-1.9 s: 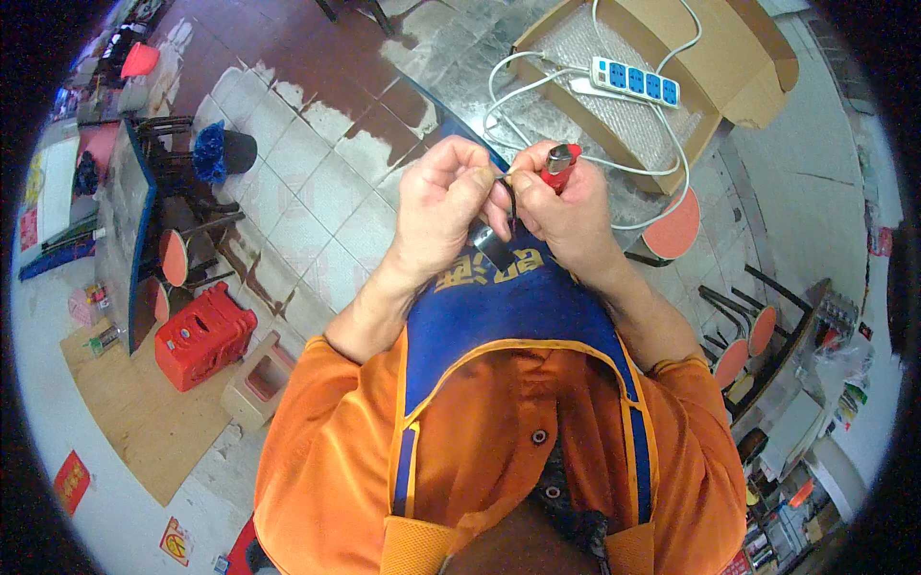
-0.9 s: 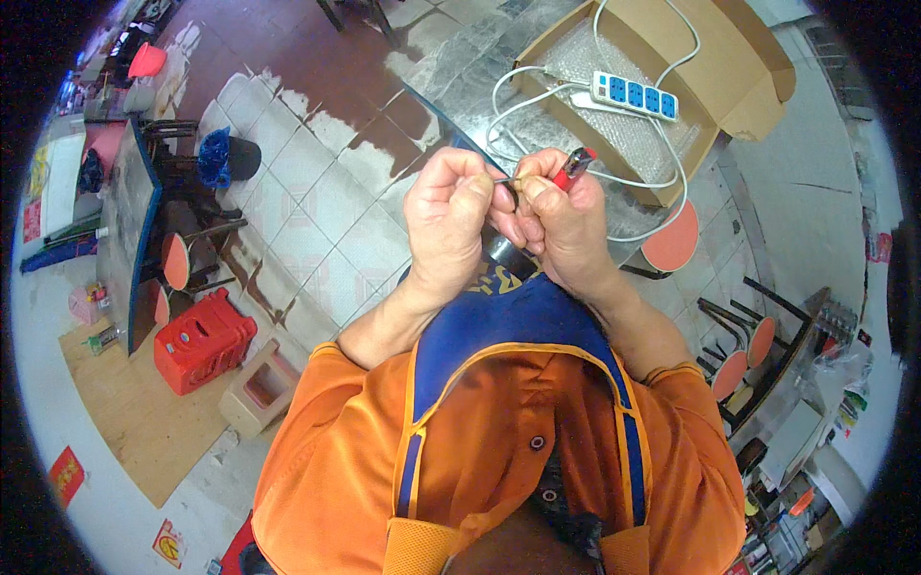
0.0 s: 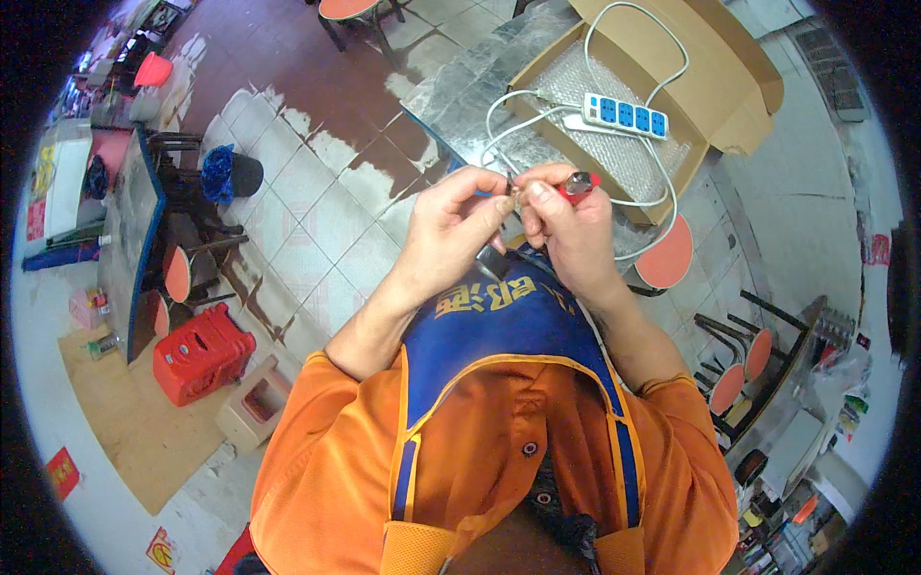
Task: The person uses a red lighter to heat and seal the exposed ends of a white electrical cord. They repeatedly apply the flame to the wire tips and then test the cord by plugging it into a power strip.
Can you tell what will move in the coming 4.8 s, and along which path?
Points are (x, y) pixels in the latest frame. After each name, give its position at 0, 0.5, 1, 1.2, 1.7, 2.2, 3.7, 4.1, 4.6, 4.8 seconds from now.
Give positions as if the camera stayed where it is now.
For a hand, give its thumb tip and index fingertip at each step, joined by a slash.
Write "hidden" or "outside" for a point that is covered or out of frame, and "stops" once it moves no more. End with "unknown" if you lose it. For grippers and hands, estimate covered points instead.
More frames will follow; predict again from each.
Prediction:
red lighter: (576, 188) (566, 177) (570, 183) (570, 185) (557, 192) (550, 199) (555, 189) (550, 197) (536, 212) (536, 218)
left hand: (508, 206)/(510, 196) (503, 202)/(510, 196) (502, 202)/(511, 196) (503, 205)/(512, 196) (502, 208)/(506, 200) (502, 211)/(505, 198) (510, 210)/(510, 206) (508, 219)/(508, 214) (503, 237)/(506, 221) (503, 245)/(506, 235)
right hand: (535, 182)/(523, 180) (525, 187)/(515, 188) (527, 190)/(515, 192) (527, 192)/(517, 192) (528, 196)/(525, 199) (519, 200)/(509, 210) (523, 196)/(515, 200) (523, 204)/(515, 216) (508, 229)/(508, 240) (508, 238)/(510, 253)

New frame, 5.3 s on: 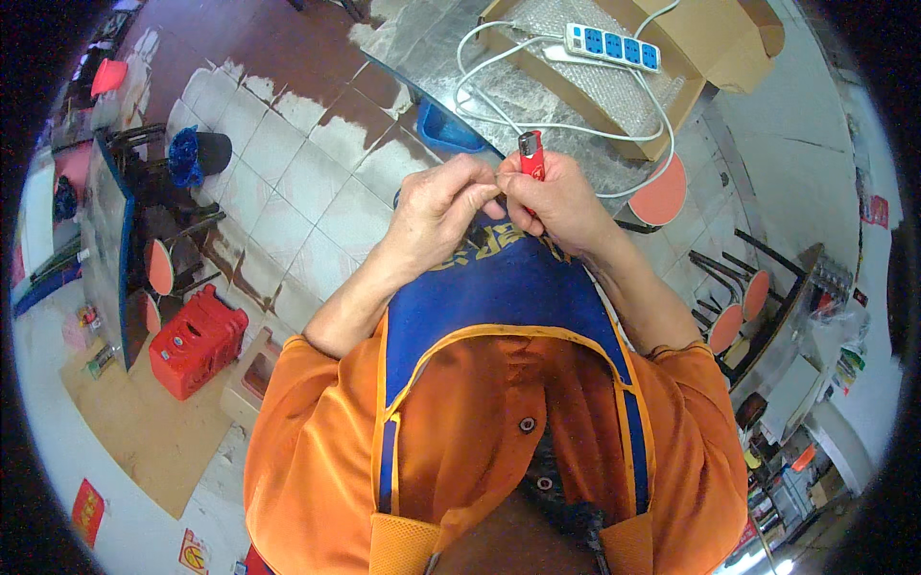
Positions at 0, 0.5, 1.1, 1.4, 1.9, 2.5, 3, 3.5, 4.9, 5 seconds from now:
red lighter: (532, 161) (525, 173) (531, 161) (524, 147) (531, 149) (537, 157) (530, 140) (532, 129) (574, 139) (576, 139)
roll of black electrical tape: hidden (473, 244) (472, 230) (467, 229) (469, 230) (483, 227) (474, 224) (473, 220) hidden hidden
short black cable piece: hidden hidden (489, 178) (481, 167) (486, 165) (496, 169) (487, 152) (487, 146) (509, 143) (511, 145)
left hand: (493, 188)/(492, 186) (481, 196)/(478, 191) (480, 181)/(476, 167) (478, 175)/(478, 169) (482, 174)/(482, 174) (487, 178)/(490, 175) (489, 163)/(485, 133) (486, 150)/(484, 122) (494, 173)/(493, 168) (491, 176)/(494, 169)
right hand: (504, 179)/(505, 194) (494, 188)/(495, 206) (496, 171)/(492, 182) (493, 155)/(484, 162) (500, 155)/(497, 165) (504, 165)/(500, 175) (503, 143)/(505, 156) (504, 132)/(506, 141) (526, 154)/(523, 140) (529, 153)/(524, 143)

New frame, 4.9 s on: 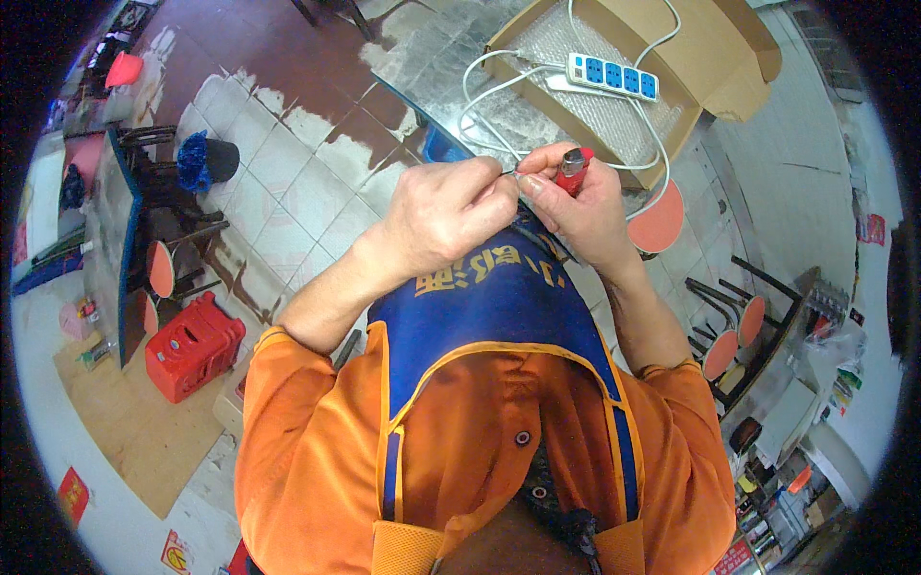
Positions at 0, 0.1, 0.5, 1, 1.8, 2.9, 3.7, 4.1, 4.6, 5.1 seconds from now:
red lighter: (571, 171) (573, 172) (561, 159) (538, 169) (527, 165) (561, 156) (560, 153) (558, 159) (580, 161) (564, 156)
roll of black electrical tape: hidden hidden (484, 261) (464, 236) (476, 233) (493, 230) (497, 233) (493, 235) (463, 252) (471, 255)
short black cable piece: (509, 174) (511, 176) (512, 186) (481, 187) (496, 184) (504, 177) (507, 179) (504, 183) (489, 210) (494, 207)
left hand: (494, 202)/(494, 197) (491, 205)/(495, 198) (501, 190)/(499, 181) (471, 148)/(473, 148) (495, 145)/(495, 151) (498, 167)/(494, 159) (500, 168)/(496, 159) (499, 175)/(496, 164) (488, 170)/(491, 164) (495, 178)/(496, 169)
right hand: (525, 185)/(523, 171) (528, 184)/(524, 174) (531, 169)/(527, 189) (551, 128)/(516, 171) (541, 138)/(516, 168) (529, 156)/(514, 161) (526, 159)/(511, 157) (516, 170)/(508, 166) (531, 167)/(518, 144) (519, 178)/(514, 171)

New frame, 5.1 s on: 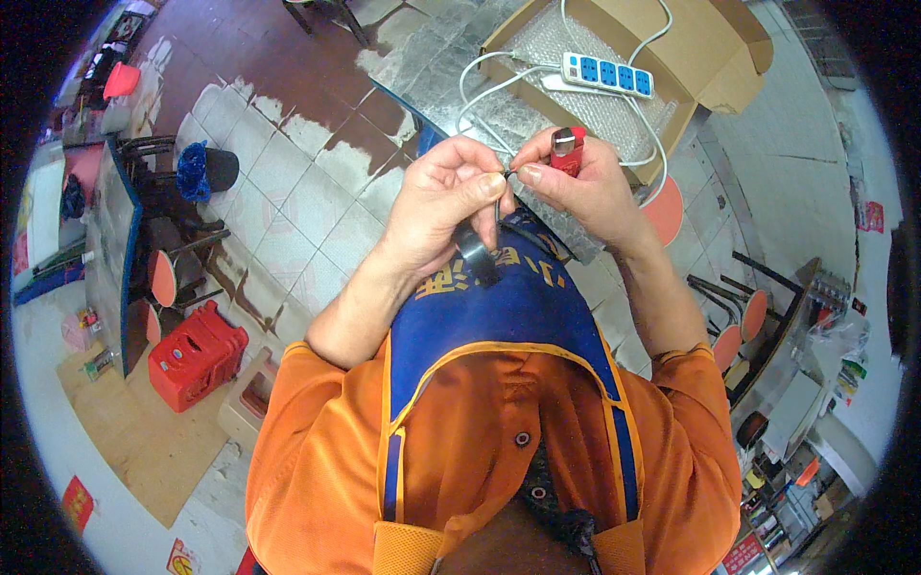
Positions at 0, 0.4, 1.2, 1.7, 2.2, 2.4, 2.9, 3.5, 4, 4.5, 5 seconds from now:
red lighter: (566, 154) (559, 148) (551, 148) (551, 151) (546, 147) (559, 147) (551, 152) (576, 168) (565, 172) (544, 198) (529, 189)
roll of black electrical tape: (476, 254) (493, 229) (491, 229) (490, 232) (492, 230) (487, 230) (491, 236) (471, 251) (465, 254) (443, 251) (443, 255)
short black cable piece: (498, 206) (511, 172) (514, 176) (511, 177) (516, 170) (508, 163) (510, 165) (499, 197) (495, 205) stops
left hand: (499, 177)/(499, 168) (502, 183)/(500, 170) (511, 182)/(506, 179) (501, 178)/(503, 175) (507, 178)/(504, 146) (501, 172)/(500, 146) (503, 174)/(503, 159) (502, 181)/(503, 170) (503, 179)/(505, 175) (507, 195)/(505, 199) (502, 192)/(503, 196)
right hand: (522, 176)/(516, 171) (523, 170)/(514, 163) (528, 167)/(518, 171) (524, 168)/(514, 170) (522, 165)/(513, 161) (530, 159)/(517, 153) (525, 164)/(511, 159) (536, 177)/(532, 159) (533, 183)/(529, 170) (543, 206)/(529, 190) (533, 197)/(528, 185)

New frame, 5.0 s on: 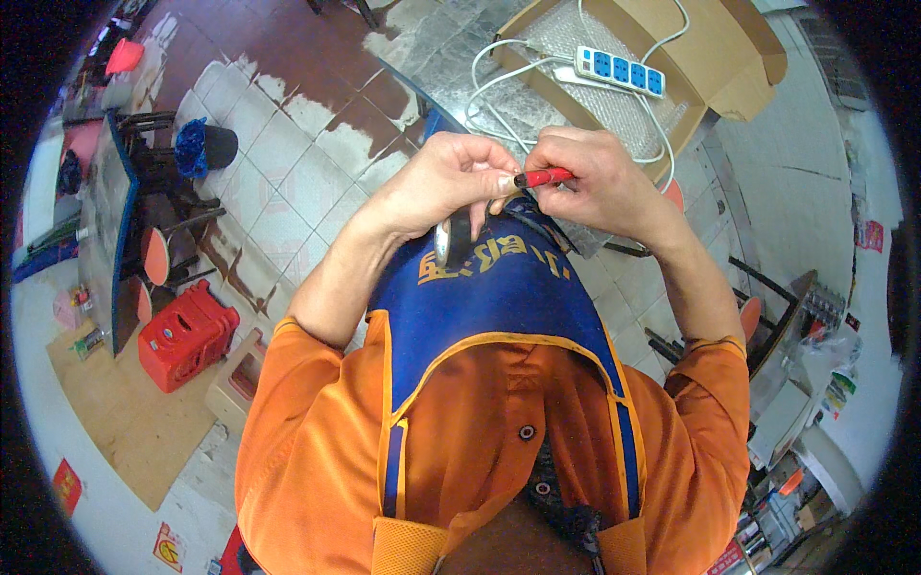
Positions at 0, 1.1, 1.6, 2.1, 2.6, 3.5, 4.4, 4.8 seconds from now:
red lighter: (544, 178) (588, 90) (542, 133) (534, 139) (525, 156) (527, 169) (533, 156) (581, 127)
roll of black electrical tape: (452, 240) (399, 258) (418, 235) (433, 214) (442, 203) (447, 218) (449, 248) (463, 245)
short black cable piece: (511, 197) (439, 211) (444, 189) (457, 158) (461, 146) (463, 140) (481, 146) (485, 155)
left hand: (518, 179)/(517, 183) (456, 184)/(460, 182) (451, 151)/(457, 148) (447, 126)/(454, 124) (447, 122)/(453, 115) (476, 151)/(495, 128) (484, 187)/(500, 140) (498, 194)/(503, 147)
right hand: (548, 187)/(544, 174) (562, 101)/(562, 86) (512, 145)/(510, 144) (498, 155)/(492, 160) (491, 174)/(488, 173) (494, 179)/(490, 167) (498, 179)/(495, 180) (540, 133)/(530, 129)

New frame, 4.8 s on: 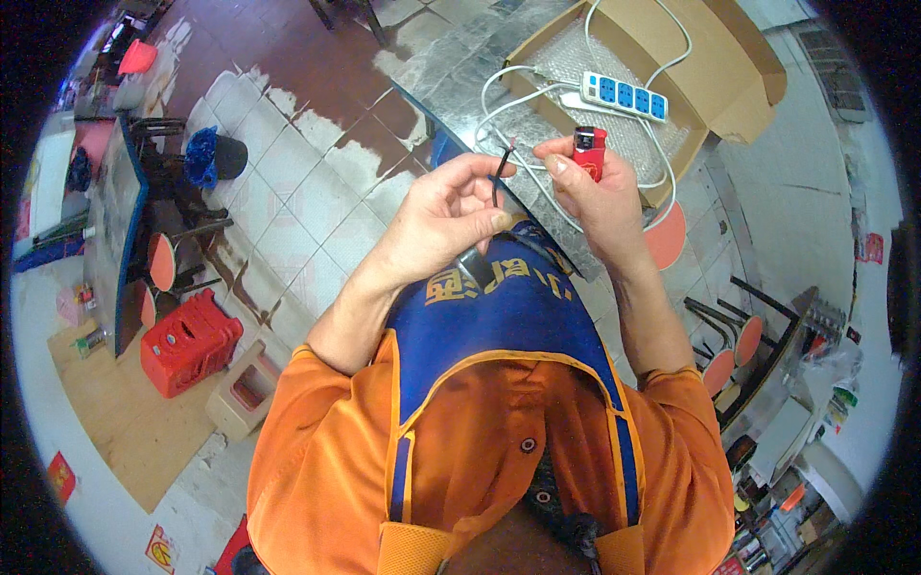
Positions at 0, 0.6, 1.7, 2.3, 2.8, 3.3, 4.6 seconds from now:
red lighter: (589, 154) (579, 152) (571, 182) (660, 157) (652, 213) (689, 237) (673, 207)
roll of black electrical tape: (473, 267) (467, 278) (457, 277) (451, 248) (539, 241) (597, 286) (579, 236)
short black cable piece: (497, 180) (511, 191) (516, 201) (489, 163) (593, 181) (646, 243) (636, 214)
thin red wire: hidden hidden hidden (605, 155) (609, 246) (649, 265) (644, 197)
left hand: (508, 218)/(514, 172) (510, 231)/(520, 204) (503, 221)/(492, 242) (482, 183)/(492, 187) (580, 199)/(579, 199) (639, 246)/(635, 253) (633, 207)/(625, 208)
right hand: (549, 160)/(539, 155) (544, 164)/(543, 164) (555, 180)/(559, 174) (630, 151)/(628, 153) (630, 216)/(624, 212) (667, 239)/(659, 233) (657, 200)/(665, 193)

